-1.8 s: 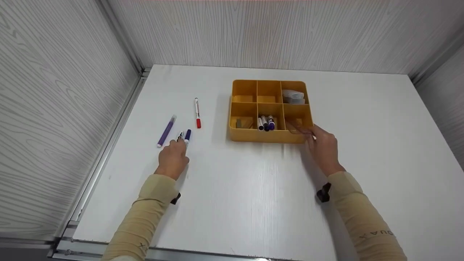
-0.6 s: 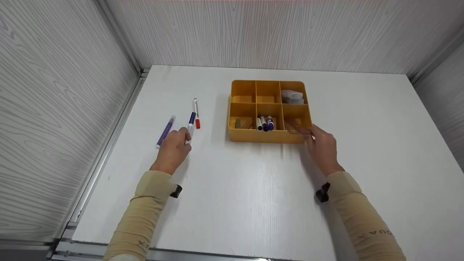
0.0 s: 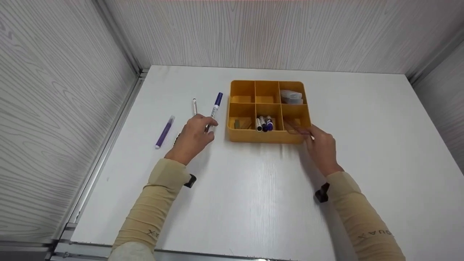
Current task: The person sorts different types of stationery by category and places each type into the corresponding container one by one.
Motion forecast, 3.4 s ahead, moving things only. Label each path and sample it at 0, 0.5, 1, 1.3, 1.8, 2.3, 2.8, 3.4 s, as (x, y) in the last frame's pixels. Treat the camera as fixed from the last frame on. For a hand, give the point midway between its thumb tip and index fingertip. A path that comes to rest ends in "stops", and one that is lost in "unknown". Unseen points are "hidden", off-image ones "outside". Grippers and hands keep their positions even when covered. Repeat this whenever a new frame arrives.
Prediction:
white marker with blue cap: (215, 111) (238, 105) (264, 112) (272, 114) (278, 118) hidden hidden (276, 125)
left hand: (212, 126) (236, 120) (262, 126) (273, 127) (281, 128) (276, 127) (278, 124) unknown

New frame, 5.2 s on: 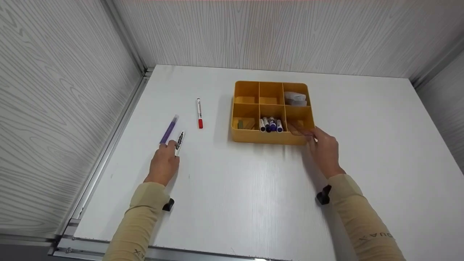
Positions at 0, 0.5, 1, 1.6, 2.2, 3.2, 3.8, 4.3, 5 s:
white marker with black cap: (178, 144) (182, 145) (191, 139) (212, 122) (241, 114) (261, 122) stops
left hand: (174, 147) (178, 146) (187, 139) (207, 128) (234, 121) (263, 127) (265, 124) (259, 121) (222, 116)

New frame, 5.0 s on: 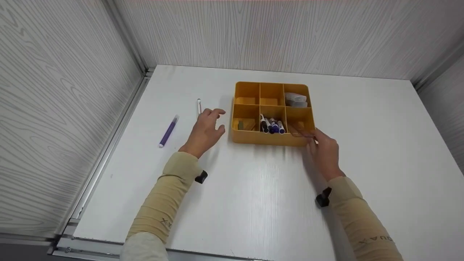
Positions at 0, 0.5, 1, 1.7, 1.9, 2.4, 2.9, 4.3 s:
purple pen with clear cap: (169, 131) (169, 131) (169, 131) (170, 128) (170, 129) (175, 127) (184, 120) (241, 103)
left hand: (222, 117) (188, 120) (169, 127) (161, 132) (162, 132) (167, 129) (177, 123) (227, 110)

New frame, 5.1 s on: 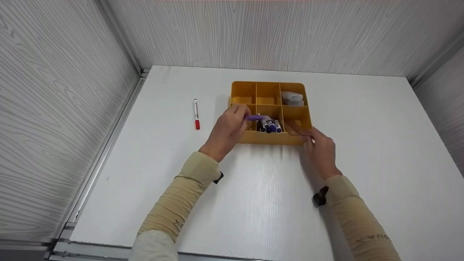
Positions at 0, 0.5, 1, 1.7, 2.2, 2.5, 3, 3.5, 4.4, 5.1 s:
purple pen with clear cap: (255, 117) (264, 121) hidden hidden (264, 125) stops
left hand: (245, 115) (261, 123) (269, 125) (265, 124) (252, 116) (231, 110) (203, 115) (199, 127) (192, 127) (193, 123)

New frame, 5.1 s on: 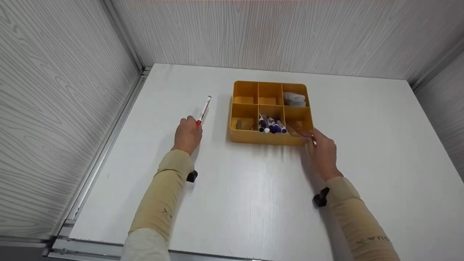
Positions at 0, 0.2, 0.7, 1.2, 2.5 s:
white marker with red cap: (204, 112) (212, 105) (238, 102) (256, 104) hidden
left hand: (195, 122) (201, 117) (222, 110) (239, 109) (271, 126)

